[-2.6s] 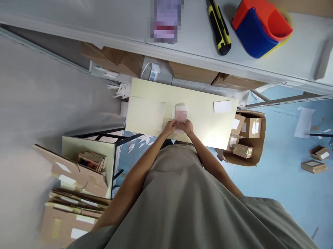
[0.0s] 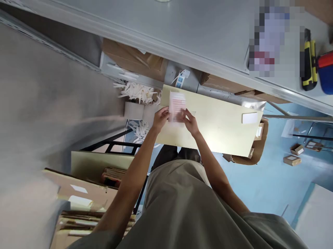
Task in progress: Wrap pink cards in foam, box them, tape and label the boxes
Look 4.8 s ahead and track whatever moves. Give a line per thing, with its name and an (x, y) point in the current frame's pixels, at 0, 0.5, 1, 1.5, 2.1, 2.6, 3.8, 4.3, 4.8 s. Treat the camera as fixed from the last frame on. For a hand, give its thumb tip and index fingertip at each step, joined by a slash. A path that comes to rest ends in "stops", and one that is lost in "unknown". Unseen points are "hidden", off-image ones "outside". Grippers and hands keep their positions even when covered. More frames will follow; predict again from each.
brown cardboard box with white labels: (73, 240) (73, 240) (73, 240) (73, 240) (101, 239) outside (211, 165) (228, 143) (226, 136)
left hand: (172, 113)/(171, 107) (165, 124)/(165, 118) (148, 216)/(150, 209) outside/(129, 248) outside outside (190, 184)/(184, 174) (198, 140)/(197, 136) (198, 124)/(198, 124)
right hand: (182, 116)/(180, 110) (174, 121)/(176, 115) (160, 197)/(158, 184) outside/(134, 246) (124, 243)/(128, 227) outside/(125, 242) (243, 183)/(240, 175) (251, 158)/(252, 148) (249, 151)/(252, 142)

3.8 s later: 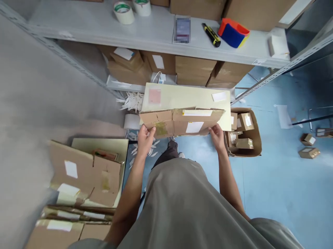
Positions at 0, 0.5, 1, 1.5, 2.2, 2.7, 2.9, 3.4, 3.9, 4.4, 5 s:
brown cardboard box with white labels: (181, 122) (188, 99) (190, 98) (190, 103) (193, 99) (193, 95) (193, 96) (193, 95) (190, 98) (196, 99) (194, 99)
left hand: (156, 127)/(153, 124) (162, 98)/(161, 95) (164, 93)/(164, 92) (171, 92)/(173, 91) (182, 95)/(178, 93) (179, 103)/(175, 95) (180, 99)/(172, 90) (180, 97)/(179, 95) (177, 101)/(175, 102) (183, 101)/(183, 100) (195, 74)/(198, 71)
right hand: (208, 127)/(209, 126) (209, 105)/(211, 100) (211, 104)/(213, 100) (210, 98)/(209, 97) (207, 91)/(208, 91) (213, 104)/(211, 95) (210, 95)/(210, 96) (210, 93)/(211, 93) (204, 96)/(203, 99) (211, 97)/(210, 101) (225, 60)/(226, 56)

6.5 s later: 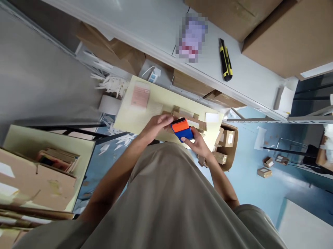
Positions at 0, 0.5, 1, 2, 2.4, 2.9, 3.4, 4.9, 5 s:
brown cardboard box with white labels: (185, 120) (185, 120) (178, 122) (181, 122) (183, 122) (184, 123) (185, 125) (188, 126) (189, 126)
orange and blue tape dispenser: (183, 129) (179, 131) (192, 132) (180, 128) (183, 130) (197, 131) (195, 131) hidden (214, 134)
left hand: (174, 117)/(175, 121) (169, 121)/(170, 122) (161, 116)/(161, 119) unknown
right hand: (180, 137)/(184, 133) (175, 133)/(183, 136) (188, 133)/(202, 138) (174, 128)/(189, 134) (179, 130)/(192, 135) (193, 131)/(202, 134) (192, 131)/(198, 129) unknown

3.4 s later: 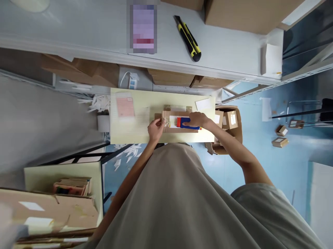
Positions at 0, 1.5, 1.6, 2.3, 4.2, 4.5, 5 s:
brown cardboard box with white labels: (176, 120) (180, 121) (181, 120) (194, 122) (182, 120) (176, 114) (173, 117)
orange and blue tape dispenser: (187, 123) hidden (210, 120) (235, 34) (224, 42) stops
left hand: (165, 120)/(163, 120) (164, 119)/(162, 118) (165, 118)/(161, 115) (229, 66)/(236, 44) (169, 120)/(168, 120) (156, 128)/(157, 125) (154, 118)/(151, 110)

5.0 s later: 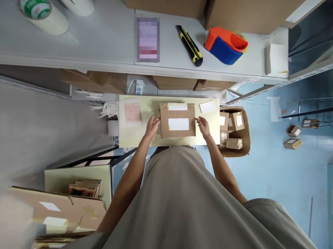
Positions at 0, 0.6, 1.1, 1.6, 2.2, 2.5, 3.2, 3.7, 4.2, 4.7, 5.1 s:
pink cards in white foam wrap: (132, 111) (132, 111) (132, 111) (132, 111) (132, 111) (134, 110) (130, 108) (170, 108) (181, 115) (176, 113) hidden
brown cardboard box with white labels: (178, 120) (174, 117) (171, 118) (174, 114) (177, 116) (177, 116) (177, 116) (177, 116) (177, 116) (176, 115) (175, 111)
left hand: (159, 122)/(156, 115) (160, 120)/(153, 114) (168, 128)/(167, 123) (166, 127)/(167, 126) (131, 116)/(125, 112) (132, 120)/(131, 116) (103, 105)/(116, 108) (158, 107)/(161, 102) (170, 114)/(177, 112) (158, 119)/(150, 107) (164, 116)/(156, 100)
right hand: (198, 118)/(198, 117) (195, 117)/(195, 120) (187, 122)/(181, 120) (192, 102)/(189, 104) (137, 114)/(136, 113) (138, 114)/(137, 114) (131, 112)/(138, 110) (178, 112)/(179, 111) (195, 115)/(190, 112) (188, 125)/(193, 111) (189, 116)/(190, 110)

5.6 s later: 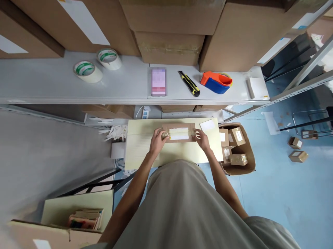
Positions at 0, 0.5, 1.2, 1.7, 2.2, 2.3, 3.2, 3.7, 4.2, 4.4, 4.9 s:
brown cardboard box with white labels: (179, 133) (183, 139) stops
orange and blue tape dispenser: (216, 82) (216, 82) (214, 82) (204, 124) (183, 137) (180, 140) (171, 140) (189, 135) (188, 137) (186, 137) (185, 137)
left hand: (167, 137)/(166, 133) (170, 142)/(169, 139) (211, 101)/(212, 94) (197, 134)/(195, 131) (173, 138)/(174, 134) (169, 135)/(171, 133) (160, 133)/(162, 136) (150, 139)/(152, 141) (161, 137)/(163, 140) (165, 136)/(166, 139) (165, 137)/(166, 135)
right hand: (194, 135)/(194, 131) (197, 141)/(197, 137) (214, 88)/(216, 80) (201, 130)/(204, 127) (183, 144)/(187, 141) (181, 147)/(186, 143) (172, 145)/(174, 140) (185, 137)/(197, 139) (182, 138)/(196, 141) stops

